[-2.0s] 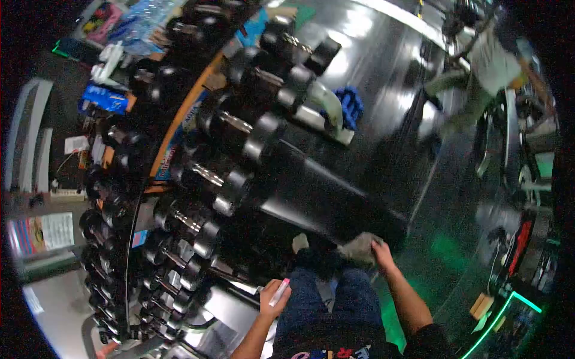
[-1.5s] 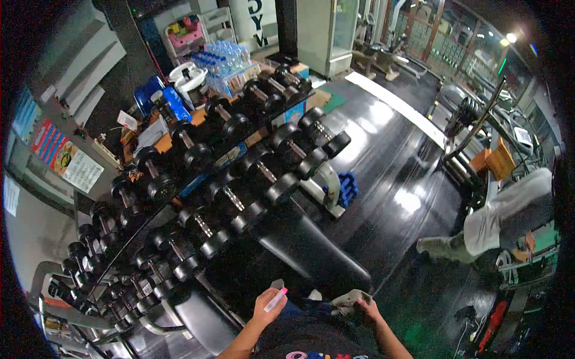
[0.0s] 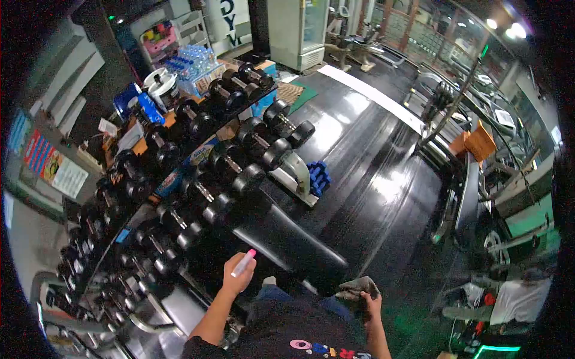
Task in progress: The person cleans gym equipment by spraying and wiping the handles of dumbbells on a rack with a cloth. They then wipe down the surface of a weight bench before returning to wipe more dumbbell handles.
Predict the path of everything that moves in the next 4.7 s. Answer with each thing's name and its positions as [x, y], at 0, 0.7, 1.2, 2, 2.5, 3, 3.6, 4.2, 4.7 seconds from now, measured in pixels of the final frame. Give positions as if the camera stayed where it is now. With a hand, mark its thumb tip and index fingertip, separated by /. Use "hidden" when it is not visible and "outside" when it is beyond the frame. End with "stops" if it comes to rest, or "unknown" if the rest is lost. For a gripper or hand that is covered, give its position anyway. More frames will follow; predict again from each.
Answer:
clear spray bottle with pink nozzle: [243, 264] [302, 327] [349, 267] [352, 216] [291, 182] [275, 164] [199, 138] [192, 131] [176, 102]
gray cleaning cloth: [357, 288] [367, 282] [400, 211] [368, 164] [342, 151] [305, 137] [271, 128] [251, 129] [242, 116]
left hand: [253, 261]/[251, 263] [310, 323]/[306, 327] [355, 260]/[349, 263] [355, 208]/[354, 213] [295, 173]/[294, 180] [267, 156]/[270, 159] [195, 130]/[198, 133] [194, 123]/[195, 131] [179, 97]/[180, 105]
right hand: [362, 291]/[367, 284] [370, 280]/[365, 271] [403, 210]/[398, 206] [371, 162]/[366, 156] [344, 147]/[339, 142] [306, 134]/[303, 130] [274, 125]/[272, 123] [257, 124]/[252, 124] [244, 114]/[240, 115]

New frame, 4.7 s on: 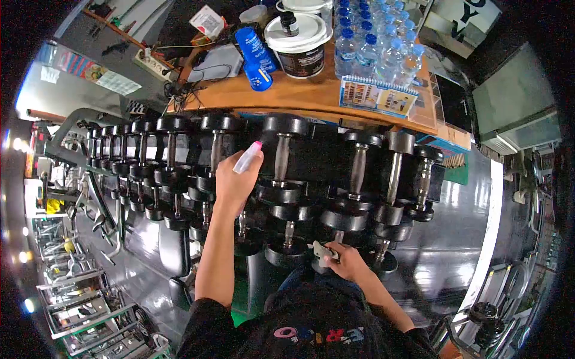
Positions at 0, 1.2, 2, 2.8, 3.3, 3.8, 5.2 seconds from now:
clear spray bottle with pink nozzle: [247, 159] [259, 210] [251, 225] [240, 267] [231, 276] [249, 264] [263, 267]
gray cleaning cloth: [323, 255] [271, 122] [312, 246] [265, 181] [272, 215] [286, 199] [307, 238]
left hand: [259, 153]/[253, 167] [264, 195]/[271, 190] [257, 214]/[262, 216] [243, 256]/[247, 256] [235, 266]/[239, 264] [256, 252]/[259, 252] [269, 253]/[272, 254]
right hand: [326, 258]/[327, 245] [274, 140]/[267, 128] [322, 236]/[324, 228] [253, 203]/[256, 194] [273, 220]/[266, 215] [283, 216]/[285, 201] [304, 248]/[307, 231]

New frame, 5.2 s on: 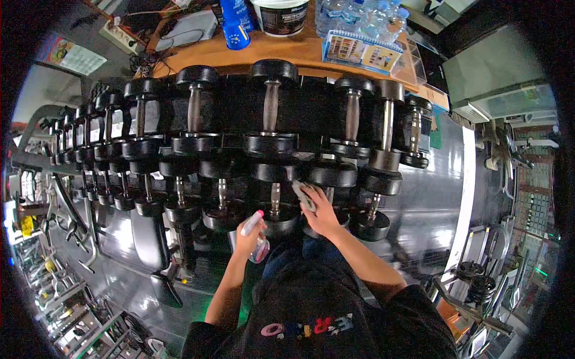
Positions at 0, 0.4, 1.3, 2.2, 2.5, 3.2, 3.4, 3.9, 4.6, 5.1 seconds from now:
clear spray bottle with pink nozzle: [256, 237] [277, 238] [277, 238] [276, 238] [270, 246] [251, 272] [252, 275] [255, 265] [258, 261] [261, 267]
gray cleaning cloth: [304, 196] [243, 167] hidden [280, 183] [306, 213] [255, 224] [245, 221] [288, 217] [284, 237] [273, 251]
left hand: [261, 220]/[263, 221] [277, 224]/[283, 223] [280, 224]/[283, 223] [279, 224]/[282, 224] [273, 234]/[275, 233] [252, 263]/[255, 266] [253, 267]/[255, 270] [257, 257]/[259, 260] [262, 253]/[266, 253] [270, 266]/[270, 263]
right hand: [301, 207]/[303, 187] [243, 160]/[246, 158] [271, 160]/[273, 147] [284, 195]/[284, 186] [310, 211]/[308, 207] [256, 239]/[250, 232] [244, 227]/[245, 221] [284, 218]/[287, 211] [285, 237]/[286, 235] [274, 246]/[273, 238]

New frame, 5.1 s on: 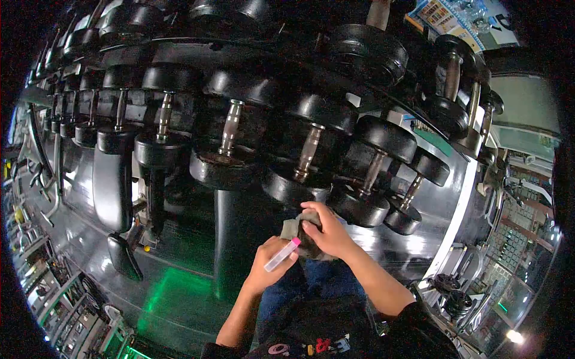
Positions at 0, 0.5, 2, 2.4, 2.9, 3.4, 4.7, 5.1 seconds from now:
clear spray bottle with pink nozzle: [282, 256] [280, 265] [330, 252] [339, 236] [340, 243] [400, 220] [393, 228] [395, 228]
gray cleaning cloth: [304, 232] [280, 235] [309, 225] [283, 225] [283, 211] [320, 197] [399, 148] [383, 109]
left hand: [299, 255]/[296, 250] [296, 265]/[294, 255] [328, 267]/[320, 237] [280, 231]/[270, 224] [280, 200]/[274, 192] [315, 196]/[295, 181] [394, 151]/[405, 139] [391, 111]/[373, 105]
right hand: [306, 224]/[304, 211] [293, 274]/[295, 233] [325, 258]/[320, 235] [328, 242]/[327, 227] [330, 246]/[326, 235] [393, 214]/[394, 207] [391, 214]/[387, 219] [395, 213]/[389, 216]

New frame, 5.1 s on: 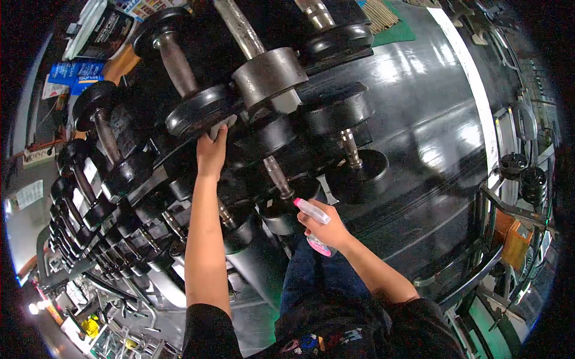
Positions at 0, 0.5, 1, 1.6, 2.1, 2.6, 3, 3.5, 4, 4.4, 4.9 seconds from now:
clear spray bottle with pink nozzle: [315, 225] [314, 225] [315, 225] [321, 230] [331, 252] [317, 274] [323, 267] [345, 267] [408, 243] [415, 240] [403, 248]
gray cleaning cloth: [222, 126] [251, 112] [280, 101] [294, 168] [271, 257] [304, 208] [280, 232] [327, 175] [324, 174] [283, 193] [285, 200]
left hand: [223, 125]/[217, 130] [263, 117]/[259, 105] [270, 114]/[265, 98] [284, 182]/[287, 166] [263, 255]/[263, 248] [311, 218]/[321, 208] [291, 240]/[295, 228] [317, 178]/[316, 168] [321, 184]/[315, 176] [284, 200]/[273, 201] [264, 191]/[260, 184]
right hand: [299, 215]/[302, 216] [297, 216]/[301, 216] [299, 217]/[302, 216] [309, 226]/[314, 226] [323, 252]/[328, 248] [309, 276]/[310, 268] [315, 269]/[317, 263] [336, 269]/[338, 264] [401, 247]/[404, 243] [408, 243]/[410, 241] [394, 251]/[397, 250]

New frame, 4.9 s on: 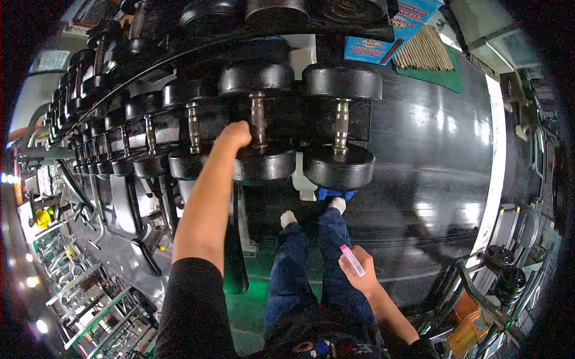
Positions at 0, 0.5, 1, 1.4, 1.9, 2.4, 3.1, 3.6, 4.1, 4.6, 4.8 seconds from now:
clear spray bottle with pink nozzle: [352, 261] [321, 277] [320, 277] [312, 274] [308, 269] [317, 269] [392, 144] [370, 189] [373, 187] [370, 191] [368, 192]
gray cleaning cloth: [251, 142] [247, 147] [274, 191] [270, 186] [238, 207] [235, 217] [277, 135] [380, 78] [362, 67] [323, 54] [320, 53]
left hand: [243, 137]/[243, 132] [240, 163]/[236, 156] [278, 203]/[291, 191] [257, 168]/[265, 161] [221, 204]/[231, 197] [218, 212]/[233, 205] [265, 132]/[251, 119] [384, 91]/[390, 86] [353, 74]/[361, 58] [327, 65]/[319, 62] [322, 59]/[316, 55]
right hand: [341, 260]/[345, 260] [312, 277]/[316, 277] [308, 276]/[313, 275] [302, 275]/[305, 273] [297, 271]/[301, 269] [307, 270]/[309, 268] [384, 138]/[386, 147] [360, 188]/[366, 187] [365, 184]/[371, 179] [360, 187]/[366, 180] [358, 187]/[364, 182]

